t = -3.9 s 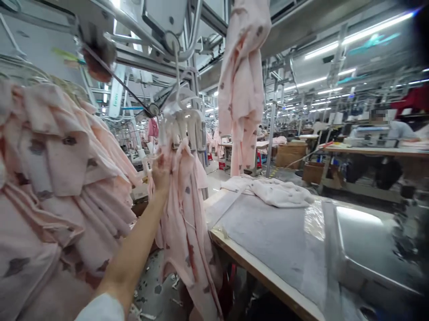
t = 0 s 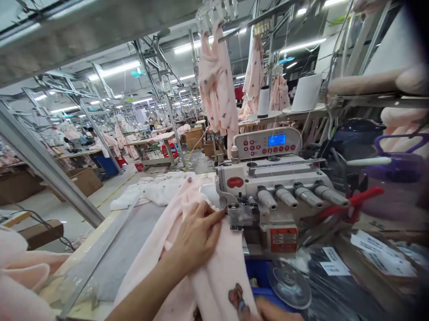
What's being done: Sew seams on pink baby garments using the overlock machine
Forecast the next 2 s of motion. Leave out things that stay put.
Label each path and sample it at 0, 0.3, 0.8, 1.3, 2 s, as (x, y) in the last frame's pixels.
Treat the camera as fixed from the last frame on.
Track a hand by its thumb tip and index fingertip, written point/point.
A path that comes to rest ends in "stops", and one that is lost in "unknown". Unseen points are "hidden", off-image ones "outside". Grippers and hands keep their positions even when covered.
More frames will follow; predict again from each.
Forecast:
pink bear-print fleece garment piece: (198, 259) (173, 267) (186, 297) stops
pink bear-print fleece garment piece: outside outside outside (113, 242) (109, 298)
left hand: (217, 226)/(226, 217) (109, 263)/(113, 234) unknown

